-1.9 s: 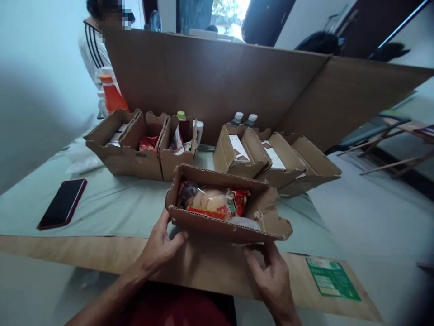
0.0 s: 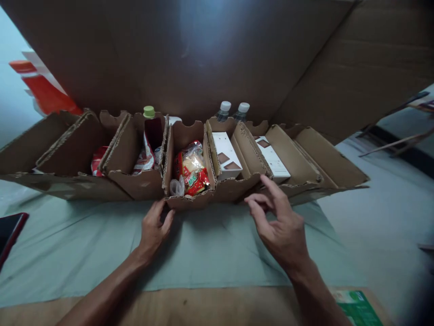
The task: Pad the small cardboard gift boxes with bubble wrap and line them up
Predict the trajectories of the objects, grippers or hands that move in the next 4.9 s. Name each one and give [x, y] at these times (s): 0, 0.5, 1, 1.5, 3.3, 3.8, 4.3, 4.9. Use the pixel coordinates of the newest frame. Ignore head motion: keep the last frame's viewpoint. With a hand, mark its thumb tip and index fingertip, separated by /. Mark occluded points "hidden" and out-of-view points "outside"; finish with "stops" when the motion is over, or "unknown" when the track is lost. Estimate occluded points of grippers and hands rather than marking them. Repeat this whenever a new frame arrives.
cardboard box with clear cracker packet: [189, 168] [191, 164] [187, 146] stops
cardboard box with maroon and white pouch: [139, 158] [139, 158] [139, 158] [146, 157] [242, 194] stops
bubble wrap sheet: hidden hidden hidden hidden hidden [7, 172] outside [130, 307]
left hand: [173, 209]/[172, 206] [171, 206]/[171, 209] [170, 223]/[171, 199] [120, 284]/[132, 272] [110, 260]/[118, 243] [3, 177]/outside outside [60, 308]/[71, 287]
right hand: [249, 200]/[253, 177] [247, 200]/[240, 194] [234, 210]/[230, 192] [145, 172]/[145, 173] unknown

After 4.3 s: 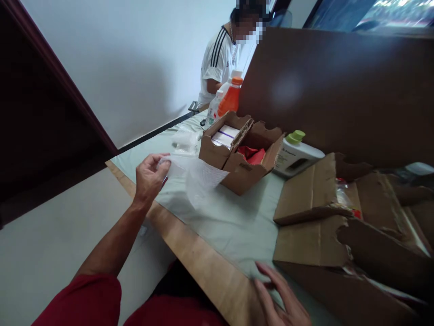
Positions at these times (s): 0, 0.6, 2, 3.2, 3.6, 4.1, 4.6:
bubble wrap sheet: [197, 179] [265, 295] [273, 305] [253, 292] [255, 284] [257, 272] [261, 293]
left hand: [168, 160]/[168, 160] [222, 248]/[218, 237] [233, 274]/[247, 264] [245, 238]/[258, 230] outside/[249, 314] [236, 284]/[239, 257] [235, 284]/[243, 280]
right hand: [254, 279]/[255, 258] [292, 315]/[286, 303] [294, 325]/[297, 306] outside/[248, 299] outside/[249, 308] [252, 313]/[244, 294] [259, 320]/[258, 300]

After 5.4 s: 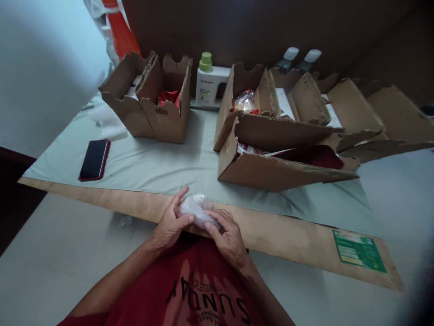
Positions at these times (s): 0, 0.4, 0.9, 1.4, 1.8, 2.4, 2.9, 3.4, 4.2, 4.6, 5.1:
cardboard box with maroon and white pouch: [281, 157] [281, 157] [292, 157] [277, 162] [273, 164] [302, 147] [254, 183] [267, 199] [183, 153] [191, 146] [207, 112]
bubble wrap sheet: [199, 212] [211, 221] [415, 133] [334, 147] [283, 164] [298, 157] [252, 189] [264, 206] [202, 150] [208, 141] [218, 108]
left hand: [197, 214]/[188, 188] [207, 216]/[204, 202] [276, 139]/[285, 144] [275, 161]/[268, 158] [262, 149]/[258, 153] [228, 150]/[234, 138] [214, 204]/[204, 176] [215, 219]/[203, 183] [182, 216]/[169, 193] [195, 217]/[193, 193] [216, 172]/[218, 150]
right hand: [207, 222]/[202, 213] [217, 227]/[214, 216] [427, 167]/[417, 145] [356, 160]/[334, 155] [282, 165]/[288, 172] [411, 181]/[404, 165] [275, 202]/[278, 187] [294, 220]/[300, 203] [216, 145]/[222, 127] [222, 140]/[220, 125] [225, 161]/[218, 156]

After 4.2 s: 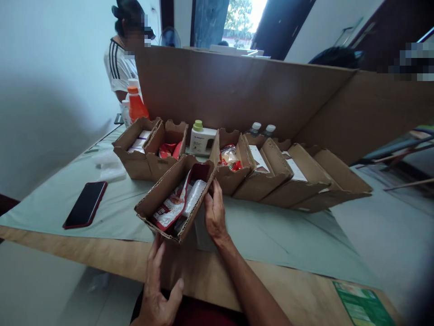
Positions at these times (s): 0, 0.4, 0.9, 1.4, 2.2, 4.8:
cardboard box with maroon and white pouch: [178, 199] [186, 193] [199, 162] [199, 157] stops
cardboard box with red snack bag: [167, 149] [167, 149] [167, 149] [167, 149] [171, 199] [255, 199]
bubble wrap sheet: [195, 197] [200, 188] [207, 159] [206, 151] stops
left hand: [174, 272]/[163, 243] [188, 273]/[188, 243] [208, 217]/[209, 196] [182, 221]/[184, 208] [128, 233]/[121, 217] [48, 148]/[61, 147]
right hand: [207, 194]/[211, 177] [212, 190]/[210, 175] [215, 205]/[209, 199] [205, 205]/[201, 200] [196, 226]/[188, 228] [203, 244]/[201, 239]

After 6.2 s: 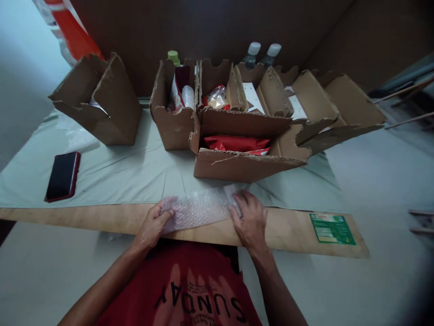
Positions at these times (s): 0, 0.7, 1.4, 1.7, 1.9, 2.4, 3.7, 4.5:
bubble wrap sheet: [199, 208] [202, 204] [208, 204] [204, 208] [198, 221] [175, 216] [165, 192] [166, 193]
left hand: [180, 209]/[180, 199] [149, 188]/[143, 170] [165, 201]/[167, 191] [154, 205]/[153, 206] [140, 194]/[139, 193] [154, 178]/[159, 160] [156, 213]/[157, 201] [158, 207]/[155, 194]
right hand: [228, 204]/[228, 196] [252, 209]/[265, 198] [259, 207]/[258, 196] [243, 207]/[244, 209] [230, 230]/[230, 208] [189, 249]/[184, 240] [180, 210]/[176, 203] [177, 213]/[171, 206]

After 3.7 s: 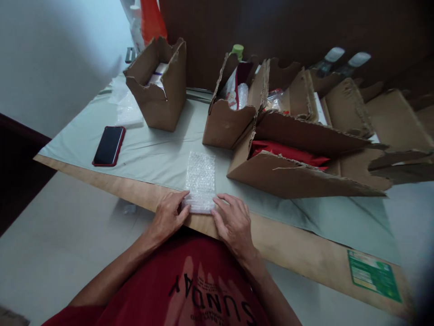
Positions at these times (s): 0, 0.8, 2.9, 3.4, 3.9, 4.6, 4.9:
cardboard box with red snack bag: [302, 160] [302, 160] [308, 166] [306, 162] [240, 197] [168, 165] [164, 151]
bubble wrap sheet: [200, 186] [201, 187] [251, 167] [260, 160] [203, 191] [154, 184] [162, 176]
left hand: [186, 203]/[189, 192] [191, 199]/[191, 185] [250, 168]/[259, 166] [237, 174]/[229, 143] [204, 206]/[195, 202] [167, 206]/[152, 187] [174, 212]/[152, 191]
right hand: [214, 208]/[210, 200] [207, 209]/[202, 201] [254, 164]/[248, 168] unknown

